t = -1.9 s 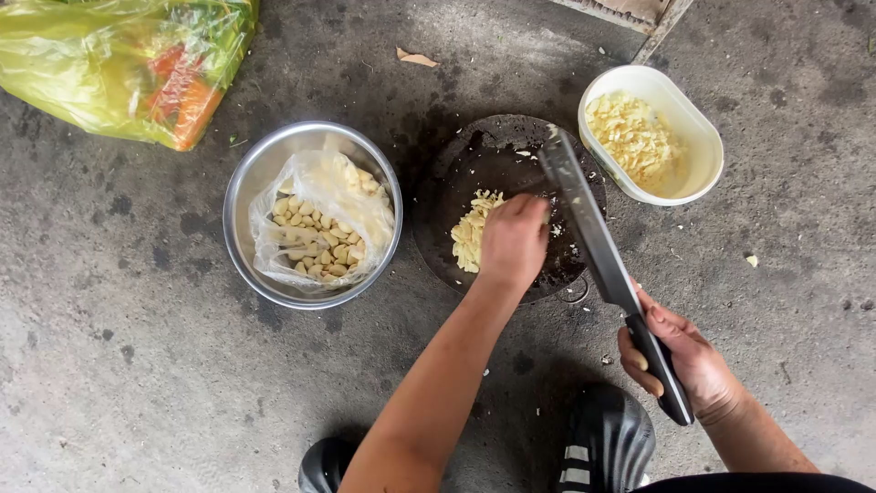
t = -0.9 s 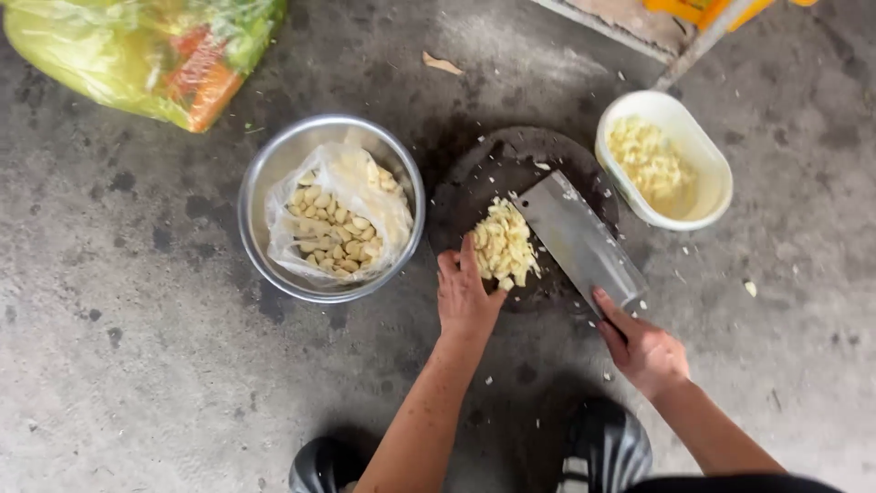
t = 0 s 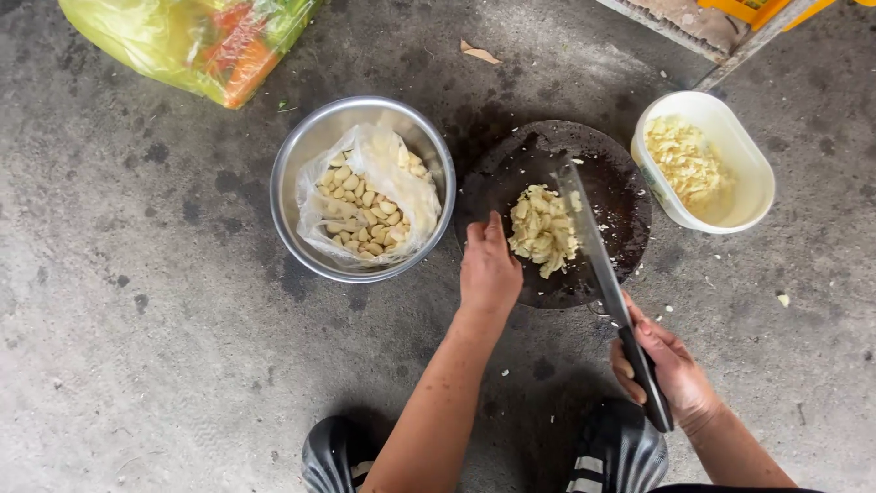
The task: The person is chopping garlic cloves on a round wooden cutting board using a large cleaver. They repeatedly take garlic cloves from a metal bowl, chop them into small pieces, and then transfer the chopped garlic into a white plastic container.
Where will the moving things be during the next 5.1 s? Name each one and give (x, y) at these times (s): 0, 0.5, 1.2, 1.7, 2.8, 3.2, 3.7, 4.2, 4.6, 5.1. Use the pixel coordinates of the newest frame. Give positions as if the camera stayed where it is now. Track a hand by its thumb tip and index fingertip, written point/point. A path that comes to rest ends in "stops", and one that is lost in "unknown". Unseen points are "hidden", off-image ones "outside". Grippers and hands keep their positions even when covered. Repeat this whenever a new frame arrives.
large steel cleaver with black handle: (602, 274) (604, 270) (608, 270) (598, 281) (650, 250) (631, 250) (644, 242) (649, 272) (632, 267) (673, 268)
handful of peeled garlic cloves: hidden hidden (382, 225) (361, 210) (607, 237) (537, 268) (526, 262) (511, 257) (527, 236) (594, 211)
left hand: (512, 262)/(489, 212) (379, 211)/(367, 180) (384, 206)/(379, 194) (349, 188)/(345, 197) (619, 228)/(594, 208) (532, 258)/(530, 245) (521, 250)/(519, 235) (504, 248)/(503, 234) (536, 219)/(527, 210) (606, 210)/(605, 193)
right hand: (636, 328)/(614, 291) (629, 333)/(614, 289) (636, 331)/(617, 294) (625, 330)/(611, 289) (679, 328)/(670, 289) (643, 333)/(642, 296) (651, 329)/(653, 293) (670, 332)/(641, 334) (664, 325)/(638, 288) (708, 322)/(674, 289)

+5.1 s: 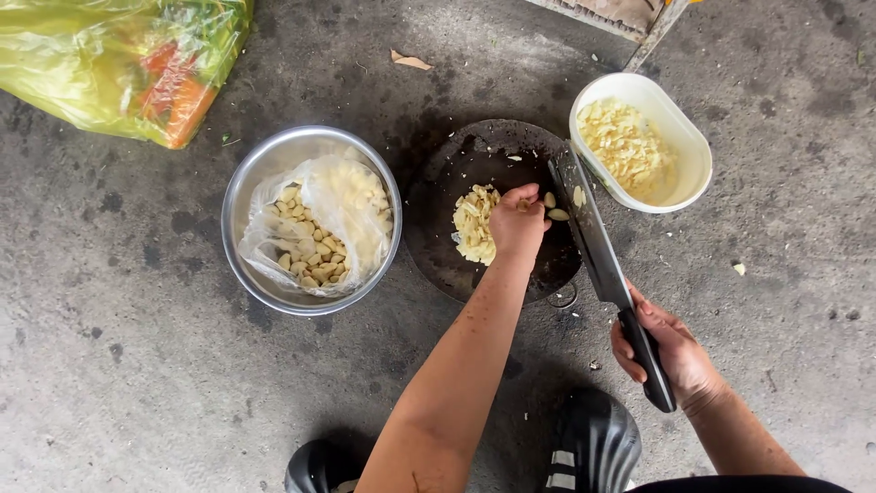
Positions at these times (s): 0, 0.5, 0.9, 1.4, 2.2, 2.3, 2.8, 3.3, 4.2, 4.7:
large steel cleaver with black handle: (602, 257) (554, 275) (590, 182) (563, 228) (537, 264) (531, 263) (541, 273) (584, 255) (583, 247) (564, 225)
handful of peeled garlic cloves: (530, 207) (489, 231) (446, 265) (455, 265) (470, 265) (484, 251) (480, 223) (498, 211) (528, 192) hidden
left hand: (541, 205)/(539, 188) (518, 225)/(505, 217) (461, 256)/(459, 248) (451, 256)/(451, 249) (471, 245)/(468, 235) (490, 235)/(492, 218) (488, 203)/(488, 189) (526, 171)/(528, 181) (543, 210)/(528, 185) (472, 288)/(477, 273)
right hand: (638, 308)/(607, 278) (598, 331)/(568, 296) (604, 295)/(605, 258) (587, 307)/(580, 274) (570, 303)/(548, 273) (563, 312)/(544, 276) (585, 322)/(551, 294) (620, 303)/(594, 269) (608, 313)/(600, 272) (585, 301)/(584, 280)

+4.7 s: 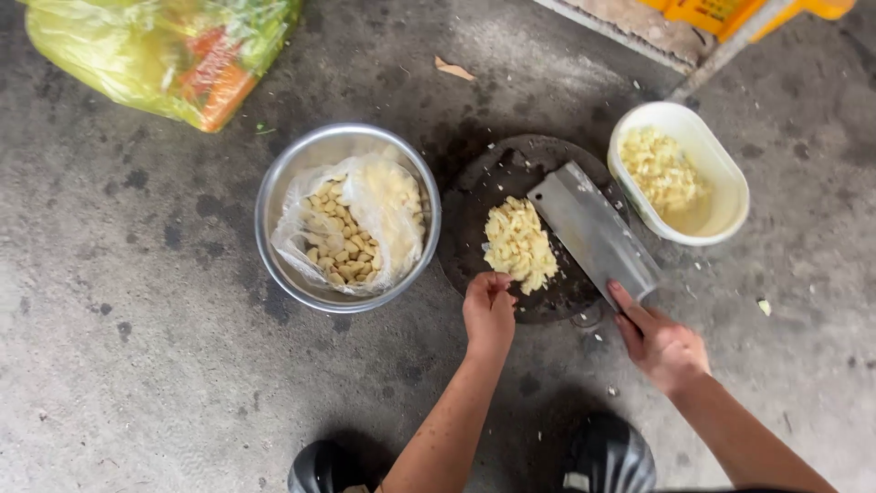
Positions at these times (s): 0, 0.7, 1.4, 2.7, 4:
large steel cleaver with black handle: (598, 245) (595, 248) (594, 269) (595, 270) (551, 279)
left hand: (502, 299)/(508, 285) (487, 286)/(491, 273) (526, 283)/(498, 241) (501, 206)/(493, 174) (476, 303)/(470, 259)
right hand: (614, 322)/(614, 301) (618, 324)/(613, 288) (601, 324)/(604, 300) (609, 327)/(608, 308) (584, 340)/(579, 316)

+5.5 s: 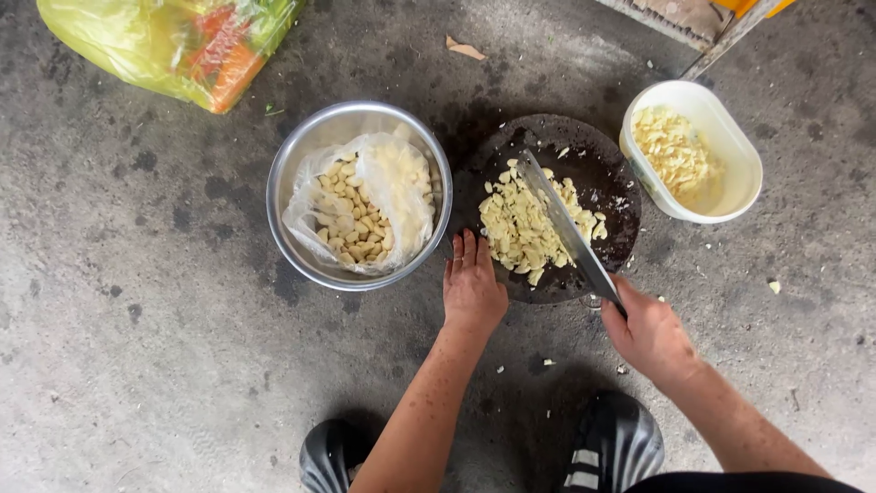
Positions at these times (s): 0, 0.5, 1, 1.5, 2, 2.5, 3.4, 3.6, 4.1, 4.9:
large steel cleaver with black handle: (580, 249) (591, 245) (606, 243) (643, 245) (597, 231) (617, 221) (559, 254) (566, 246) (576, 244) (566, 245)
left hand: (489, 286)/(480, 240) (490, 288)/(480, 240) (489, 287)/(480, 241) (491, 288)/(481, 243) (493, 289)/(482, 241) (489, 254)/(475, 216) (492, 269)/(488, 238) (497, 245)/(493, 220) (501, 250)/(484, 230) (481, 254)/(475, 220)
right hand: (598, 314)/(595, 289) (609, 308)/(610, 284) (616, 303)/(619, 284) (637, 304)/(644, 284) (603, 290)/(604, 266) (627, 285)/(625, 263) (604, 298)/(605, 301) (605, 299)/(605, 295) (619, 300)/(618, 295) (609, 295)/(611, 299)

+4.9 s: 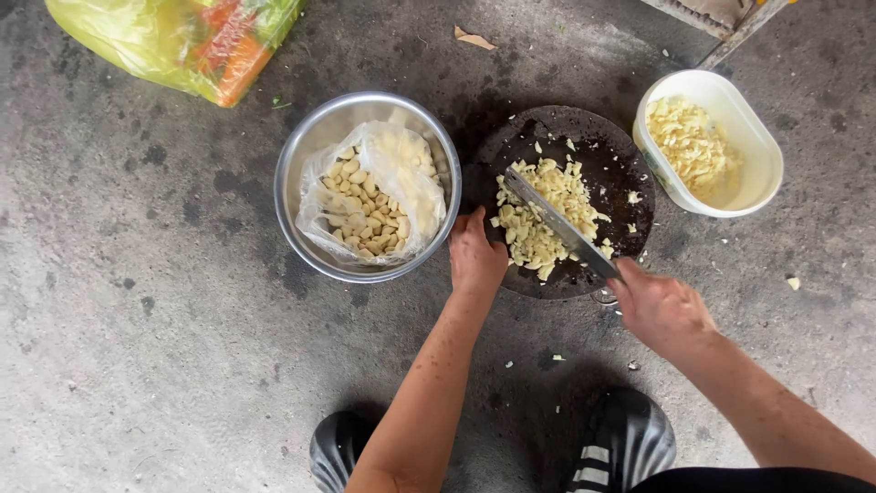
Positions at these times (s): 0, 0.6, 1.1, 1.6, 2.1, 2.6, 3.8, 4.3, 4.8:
large steel cleaver with black handle: (575, 238) (562, 251) (581, 233) (559, 257) (565, 238) (572, 233) (601, 211) (561, 236) (558, 253)
left hand: (488, 247)/(482, 212) (486, 249)/(478, 217) (531, 287)/(512, 269) (501, 262)/(493, 259) (513, 269)/(502, 262) (513, 238)/(506, 213) (547, 249)/(539, 246) (522, 267)/(519, 256) (486, 255)/(486, 245)
right hand: (618, 289)/(621, 293) (607, 292)/(612, 297) (622, 286)/(622, 283) (601, 308)/(599, 310) (604, 287)/(607, 290) (604, 288)/(608, 285) (622, 264)/(628, 263) (591, 292)/(594, 282) (597, 303)/(601, 301)

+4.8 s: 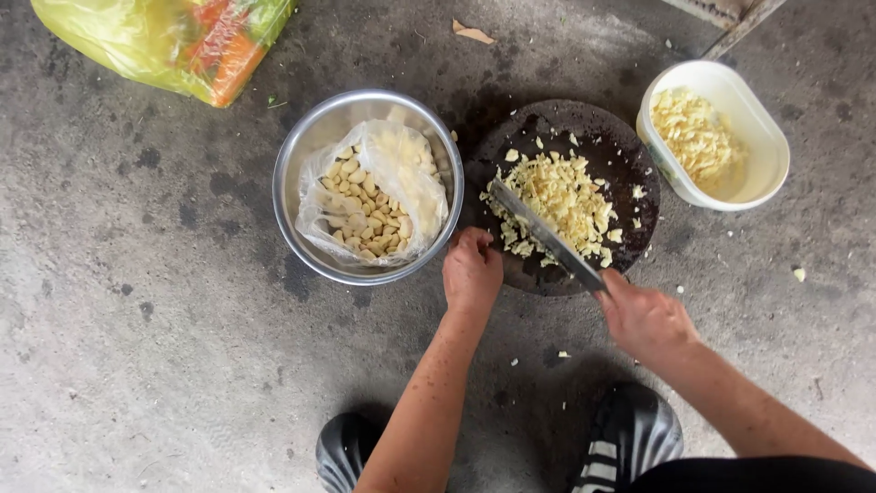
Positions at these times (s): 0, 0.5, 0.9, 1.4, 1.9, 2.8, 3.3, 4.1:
large steel cleaver with black handle: (561, 252) (609, 223) (631, 212) (593, 209) (592, 192) (573, 243) (620, 294) (589, 265)
pile of chopped garlic: (556, 205) (556, 205) (556, 205) (556, 205) (556, 205) (538, 215) (534, 219) (559, 188)
left hand: (487, 254)/(487, 244) (521, 227)/(508, 188) (485, 225)/(472, 187) (471, 242)/(479, 210) (444, 234)/(459, 208) (525, 184)/(508, 149) (513, 240)/(492, 172) (570, 230)/(538, 167)
right hand: (601, 302)/(605, 300) (636, 285)/(643, 277) (653, 266)/(658, 257) (632, 260)/(634, 253) (717, 259)/(659, 219) (576, 304)/(585, 279) (631, 330)/(621, 347) (597, 288)/(583, 299)

